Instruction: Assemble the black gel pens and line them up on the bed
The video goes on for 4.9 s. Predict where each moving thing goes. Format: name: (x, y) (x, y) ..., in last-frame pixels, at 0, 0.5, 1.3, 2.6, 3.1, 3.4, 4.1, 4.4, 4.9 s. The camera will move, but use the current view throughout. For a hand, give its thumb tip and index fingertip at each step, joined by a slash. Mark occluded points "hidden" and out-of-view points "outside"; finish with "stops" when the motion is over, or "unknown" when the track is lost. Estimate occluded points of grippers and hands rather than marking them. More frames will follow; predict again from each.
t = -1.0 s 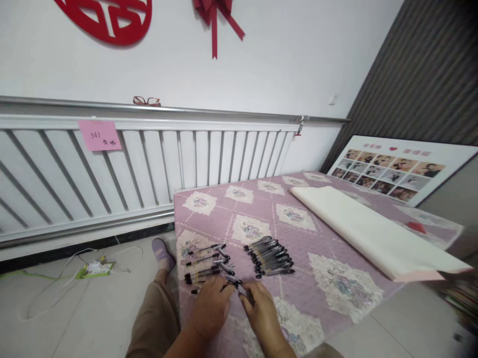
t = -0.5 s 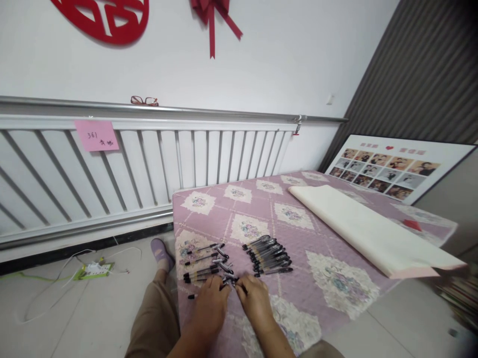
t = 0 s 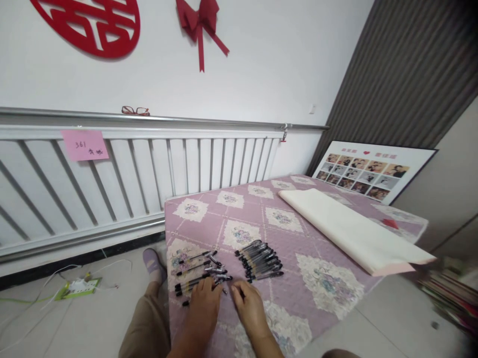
black gel pen: (265, 275) (265, 276) (252, 290) (226, 307) (215, 300) (219, 301) stops
left hand: (216, 292)/(222, 287) (217, 297)/(225, 292) (220, 300)/(229, 287) (216, 314)/(220, 310) (212, 306)/(217, 298) (215, 308)/(221, 299) (216, 309)/(219, 304) stops
right hand: (234, 286)/(232, 291) (260, 274)/(257, 276) (265, 291)/(262, 291) (238, 300)/(234, 301) (227, 296)/(221, 292) (233, 286)/(229, 293) (224, 298)/(227, 304) (226, 299)/(228, 303) (226, 294)/(229, 303)

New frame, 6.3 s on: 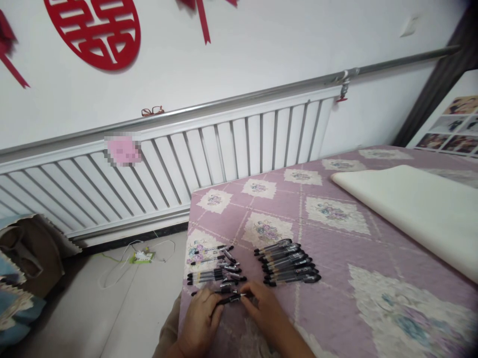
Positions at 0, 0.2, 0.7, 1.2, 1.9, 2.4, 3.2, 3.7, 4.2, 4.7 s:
black gel pen: (226, 299) (226, 299) (221, 306) (213, 309) (211, 302) stops
black gel pen: (294, 279) (294, 279) (294, 279) (294, 279) (294, 279) (294, 279) (292, 280) (289, 282) (290, 277) (246, 304)
left hand: (220, 305)/(226, 301) (219, 304)/(225, 295) (222, 311)/(230, 299) (220, 307)/(228, 303) (221, 299)/(229, 296) (223, 301)/(231, 298) (224, 295)/(232, 288) (225, 298)/(232, 293) (225, 301)/(233, 290) (230, 306)/(238, 296)
right hand: (244, 297)/(240, 297) (246, 297)/(241, 296) (234, 307)/(228, 305) (233, 308)/(228, 306) (239, 306)/(235, 307) (238, 298)/(235, 301) (300, 275)/(297, 272) (304, 283)/(299, 270) (302, 284)/(301, 286) (254, 308)/(250, 306)

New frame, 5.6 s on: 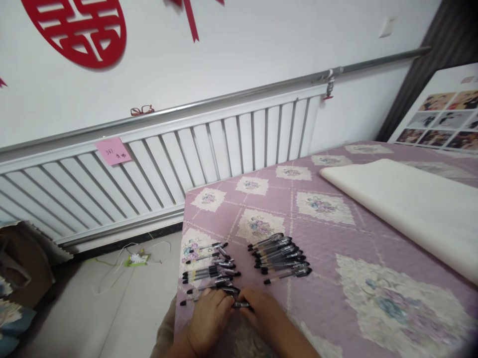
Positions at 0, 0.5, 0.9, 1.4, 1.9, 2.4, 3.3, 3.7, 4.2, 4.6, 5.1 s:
black gel pen: (238, 304) (235, 304) (237, 304) (239, 305) (236, 306) (238, 306) (237, 306) (237, 307) (238, 310) (237, 312) (237, 316)
left hand: (233, 304)/(234, 305) (232, 304)/(235, 303) (234, 304)/(235, 304) (234, 304)/(235, 304) (234, 307)/(236, 304) (232, 308)/(235, 306) (231, 310)/(236, 302) (231, 306)/(236, 302) (232, 311)/(235, 306) (238, 313)/(239, 309) (232, 318)/(234, 316)
right hand: (244, 310)/(238, 307) (239, 304)/(239, 311) (240, 308)/(237, 303) (241, 309)/(238, 307) (238, 307)/(240, 313) (242, 312)/(237, 307) (241, 311)/(237, 309) (241, 303)/(241, 313) (244, 312)/(241, 311) (241, 315)/(240, 317) (240, 321)/(239, 319)

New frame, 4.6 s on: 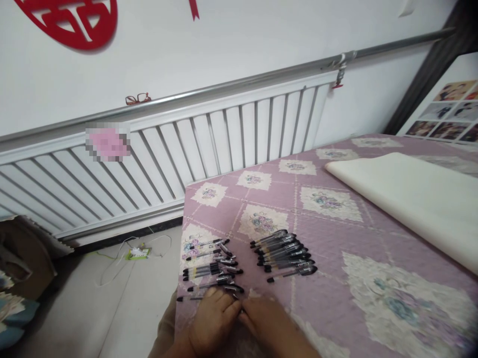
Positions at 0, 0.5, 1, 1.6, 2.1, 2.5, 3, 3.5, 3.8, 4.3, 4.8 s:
black gel pen: (240, 311) (240, 314) (237, 308) (225, 300) (224, 304) (226, 302) (225, 302) (225, 302) (227, 301) (225, 302) (229, 298)
left hand: (241, 312)/(242, 308) (234, 317)/(236, 315) (224, 312)/(232, 305) (217, 304)/(226, 296) (221, 306)/(226, 302) (219, 305)/(226, 301) (219, 305)/(225, 300) (221, 305)/(226, 301) (221, 305)/(227, 301) (221, 305)/(226, 301) (219, 304)/(228, 296)
right hand: (244, 315)/(243, 316) (243, 320)/(242, 318) (252, 312)/(246, 311) (243, 288)/(238, 288) (235, 301)/(235, 304) (235, 305)/(236, 301) (236, 302)/(236, 301) (237, 300)/(237, 303) (241, 302)/(237, 301) (238, 301)/(236, 302) (249, 298)/(245, 296)

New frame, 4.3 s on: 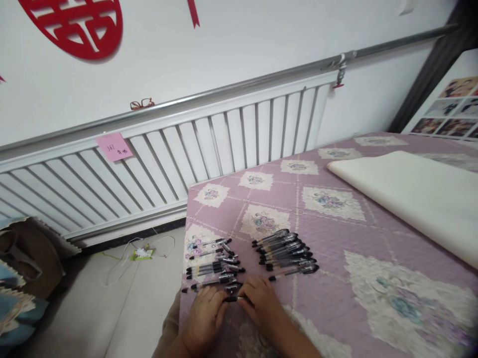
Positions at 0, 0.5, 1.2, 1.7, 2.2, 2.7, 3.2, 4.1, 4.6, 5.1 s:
black gel pen: (228, 299) (231, 295) (222, 304) (216, 305) (211, 300) (211, 299) (211, 297) (211, 296) stops
right hand: (240, 298)/(238, 299) (251, 295)/(247, 294) (236, 308)/(231, 306) (234, 307)/(231, 306) (239, 307)/(236, 309) (242, 299)/(238, 299) (250, 298)/(244, 289) (243, 291)/(241, 292) (246, 296)/(242, 297) (244, 304)/(239, 303)

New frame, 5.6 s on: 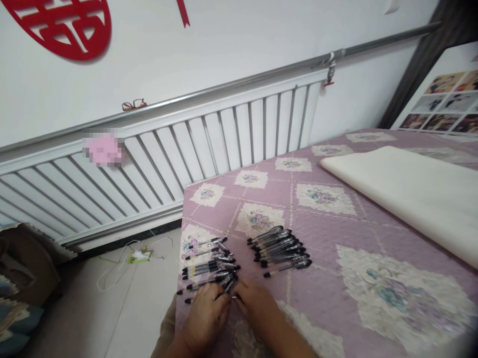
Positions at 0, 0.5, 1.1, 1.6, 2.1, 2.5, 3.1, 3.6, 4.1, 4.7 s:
black gel pen: (288, 268) (287, 268) (259, 284) (244, 299) (239, 308) (235, 305) (236, 305) (234, 305) (236, 306) (233, 302)
left hand: (225, 300)/(231, 301) (225, 301)/(231, 295) (222, 303)/(229, 289) (225, 301)/(230, 297) (231, 308)/(234, 301) (230, 307)/(232, 302) (231, 308)/(234, 302) (231, 306)/(237, 300) (229, 307)/(235, 302) (227, 303)/(235, 297)
right hand: (241, 298)/(234, 297) (280, 270)/(276, 267) (264, 283)/(264, 285) (248, 303)/(247, 301) (237, 314)/(235, 308) (240, 311)/(238, 309) (239, 310)/(239, 309) (235, 308)/(236, 305) (245, 308)/(243, 305) (262, 290)/(257, 289)

